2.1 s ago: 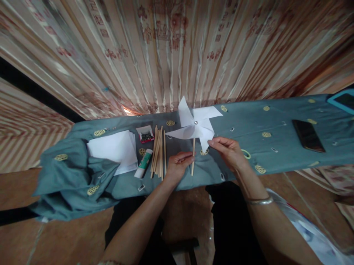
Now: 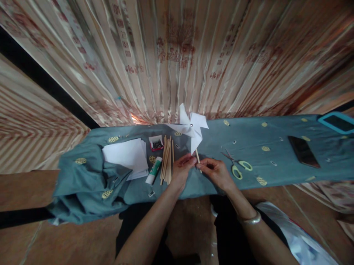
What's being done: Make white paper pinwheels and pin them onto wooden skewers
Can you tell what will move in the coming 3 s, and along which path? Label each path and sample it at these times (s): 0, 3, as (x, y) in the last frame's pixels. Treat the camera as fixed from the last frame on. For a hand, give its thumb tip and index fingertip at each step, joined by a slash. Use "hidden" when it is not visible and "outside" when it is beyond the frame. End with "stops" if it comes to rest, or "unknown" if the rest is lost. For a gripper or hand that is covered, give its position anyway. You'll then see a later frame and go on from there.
white paper pinwheel on a wooden skewer: (191, 127) (262, 121)
left hand: (198, 159)/(195, 155) (206, 174)/(207, 167)
right hand: (196, 165)/(198, 168) (264, 143)/(271, 143)

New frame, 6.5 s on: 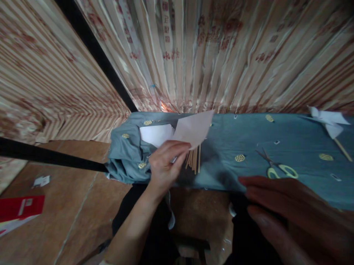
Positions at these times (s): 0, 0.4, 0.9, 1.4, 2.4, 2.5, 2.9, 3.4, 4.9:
square sheet of white paper: (192, 130) (226, 158) (225, 154) (224, 153) (219, 151) (219, 151) (218, 151) (220, 151) (223, 152)
left hand: (187, 150)/(191, 149) (235, 180)/(235, 180) (228, 171)/(229, 165) (214, 163)/(215, 151) (222, 178)/(223, 163) (221, 178)/(223, 163) (223, 179)/(222, 163) stops

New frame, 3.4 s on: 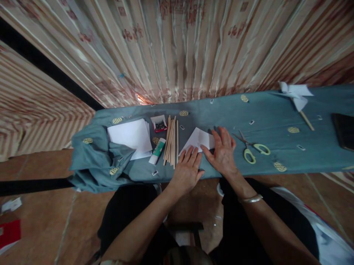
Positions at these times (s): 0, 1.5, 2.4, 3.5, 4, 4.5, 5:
square sheet of white paper: (198, 141) (202, 142) (210, 143) (209, 144) (213, 145) (215, 147) (204, 149)
left hand: (204, 172)/(201, 154) (205, 171)/(203, 155) (207, 175)/(208, 159) (194, 166)/(193, 156) (195, 164)/(193, 153) (194, 161)/(194, 148) (213, 165)/(228, 154)
right hand: (204, 145)/(211, 131) (224, 143)/(226, 139) (216, 163)/(208, 153) (234, 155)/(233, 145) (233, 152)/(232, 147) (236, 152)/(236, 153) (228, 165)/(225, 164)

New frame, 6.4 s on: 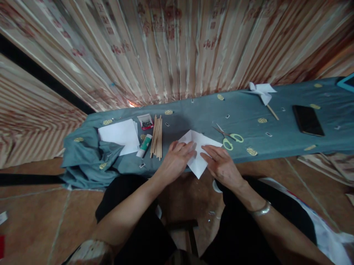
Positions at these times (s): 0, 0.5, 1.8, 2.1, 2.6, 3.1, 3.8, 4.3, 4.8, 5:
square sheet of white paper: (199, 151) (193, 145) stops
left hand: (189, 157)/(194, 152) (186, 158)/(190, 155) (197, 165)/(197, 149) (196, 165)/(197, 148) unknown
right hand: (207, 160)/(199, 156) (205, 157)/(202, 155) (202, 141)/(203, 143) (202, 140)/(203, 143) (202, 140)/(203, 143) (202, 141)/(203, 142) (199, 148)/(205, 135) (216, 147)/(219, 133) (204, 157)/(196, 152) (204, 157)/(196, 152)

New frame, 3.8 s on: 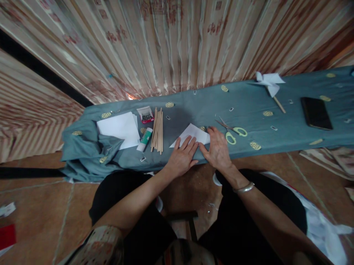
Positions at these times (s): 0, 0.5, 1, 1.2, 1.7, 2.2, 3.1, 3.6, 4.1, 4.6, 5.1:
square sheet of white paper: (192, 135) (193, 135) (193, 136) (193, 137) (191, 138) (191, 137) (188, 125) (190, 131) (192, 129) (196, 132) (180, 119)
left hand: (198, 161)/(198, 144) (197, 161)/(198, 144) (193, 162)/(196, 145) (183, 166)/(185, 148) (173, 170)/(175, 153) (175, 171)/(175, 153) (165, 143)/(159, 128) (184, 141)/(183, 147) (183, 137)/(181, 136) (186, 133)/(183, 133) (168, 125)/(166, 124)
right hand: (200, 142)/(207, 129) (219, 141)/(222, 127) (206, 151)/(198, 145) (206, 151)/(198, 146) (210, 149)/(204, 146) (213, 137)/(210, 131) (204, 130)/(205, 129) (209, 136)/(208, 135) (212, 134)/(211, 135) (197, 134)/(199, 129) (228, 131)/(231, 129)

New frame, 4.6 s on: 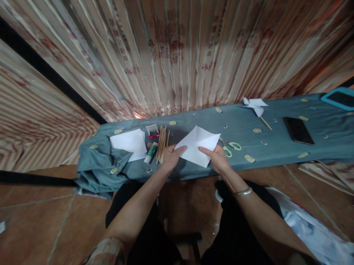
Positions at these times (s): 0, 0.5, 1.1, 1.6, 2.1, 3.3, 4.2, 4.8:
square sheet of white paper: (197, 146) (183, 135) (170, 126) (162, 123) (170, 127) (171, 129) (175, 131) (179, 134)
scissors with light green handles: (227, 146) (225, 145) (207, 145) (186, 160) stops
left hand: (188, 146)/(186, 147) (174, 140)/(172, 139) (159, 133)/(159, 133) (152, 132)/(152, 131) (159, 134)/(159, 134) (160, 135)/(160, 135) (163, 136)/(163, 138) (167, 138)/(167, 139)
right hand: (197, 147)/(200, 143) (225, 145)/(227, 144) (209, 149)/(209, 146) (192, 163)/(183, 160) (191, 165)/(182, 161) (187, 167)/(181, 163) stops

